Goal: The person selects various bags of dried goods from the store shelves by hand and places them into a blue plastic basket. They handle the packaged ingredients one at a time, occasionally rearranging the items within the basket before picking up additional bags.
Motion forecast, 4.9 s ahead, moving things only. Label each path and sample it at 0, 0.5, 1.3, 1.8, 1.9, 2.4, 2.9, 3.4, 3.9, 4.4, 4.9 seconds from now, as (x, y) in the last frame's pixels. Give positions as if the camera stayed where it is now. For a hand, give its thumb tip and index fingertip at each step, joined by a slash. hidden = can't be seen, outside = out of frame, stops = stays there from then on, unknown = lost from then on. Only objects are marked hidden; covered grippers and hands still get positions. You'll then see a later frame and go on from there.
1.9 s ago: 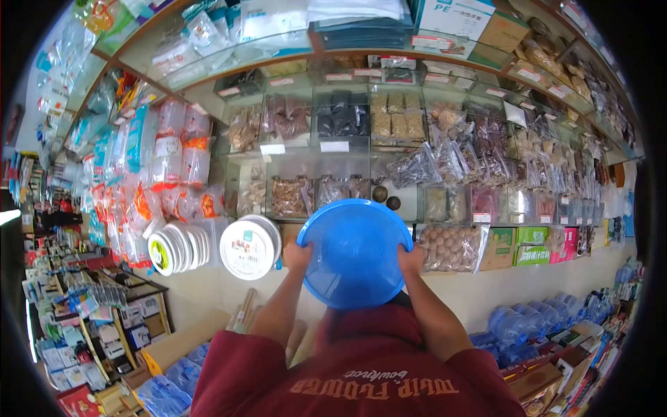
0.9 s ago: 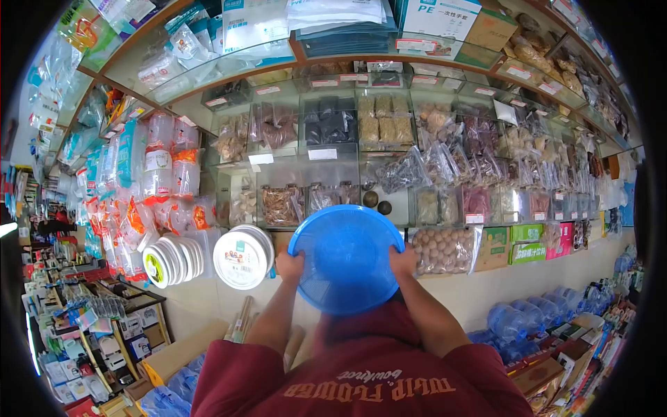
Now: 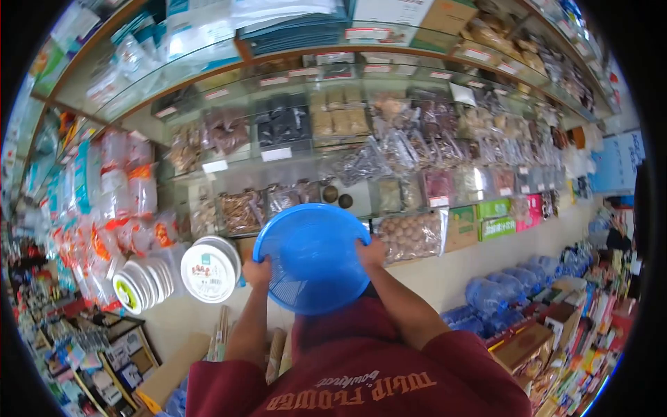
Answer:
blue plastic basket: (313, 259) (314, 259) (445, 249) (470, 257) (472, 260) (478, 253) (477, 251) (473, 241) (464, 223) (481, 218) (506, 213)
small bag of green dried herbs: (390, 194) (390, 194) (390, 194) (390, 194) (390, 194) (390, 194) (388, 191) (390, 225) (434, 231) (470, 222) (501, 212)
left hand: (268, 255)/(261, 255) (266, 259)/(259, 256) (365, 279)/(364, 276) (398, 221)/(396, 221) (398, 218)/(397, 216) (384, 198)/(379, 197) (394, 194)/(394, 198) (387, 241)/(387, 237) (419, 239)/(420, 237) (474, 248)/(473, 244) (435, 285)/(432, 286)
right hand: (359, 240)/(369, 240) (361, 249)/(363, 243) (450, 291)/(450, 282) (472, 296)/(470, 287) (475, 298)/(472, 288) (480, 292)/(479, 283) (483, 292)/(482, 282) (481, 281)/(480, 272) (485, 257)/(484, 251) (502, 249)/(497, 243) (512, 246)/(508, 243)

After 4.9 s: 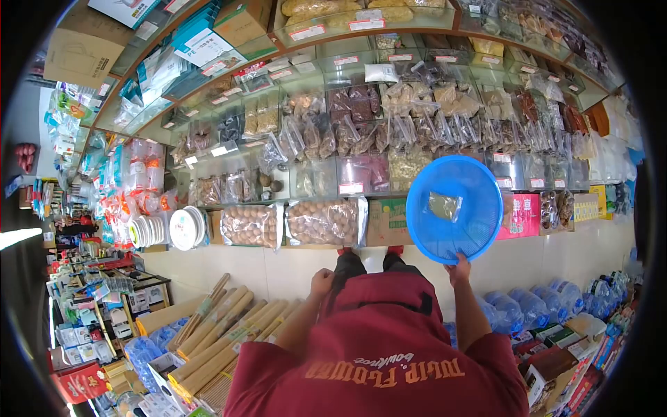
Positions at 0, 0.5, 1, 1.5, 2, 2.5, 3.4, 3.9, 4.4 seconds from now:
blue plastic basket: (454, 210) (450, 211) (465, 242) (461, 252) (466, 249) (447, 229) (460, 232) (491, 234) (503, 242)
small bag of green dried herbs: (444, 206) (440, 208) (453, 234) (452, 246) (455, 243) (434, 227) (443, 232) (476, 229) (488, 233)
small bag of dark red dried goods: (356, 174) (356, 174) (356, 174) (356, 174) (359, 178) (365, 223) (473, 255) (491, 257) (500, 264)
left hand: (333, 274)/(332, 274) (333, 274)/(332, 275) (361, 203)/(363, 203) (360, 170)/(358, 170) (370, 180)/(365, 183) (360, 226)/(357, 227) (467, 275)/(466, 267) (449, 247)/(450, 246) (409, 198)/(408, 196)
right hand: (457, 253)/(458, 249) (453, 256)/(452, 251) (453, 287)/(451, 283) (449, 299)/(449, 292) (447, 303)/(450, 296) (450, 277)/(453, 276) (484, 274)/(481, 272) (499, 278)/(498, 275) (505, 291)/(504, 288)

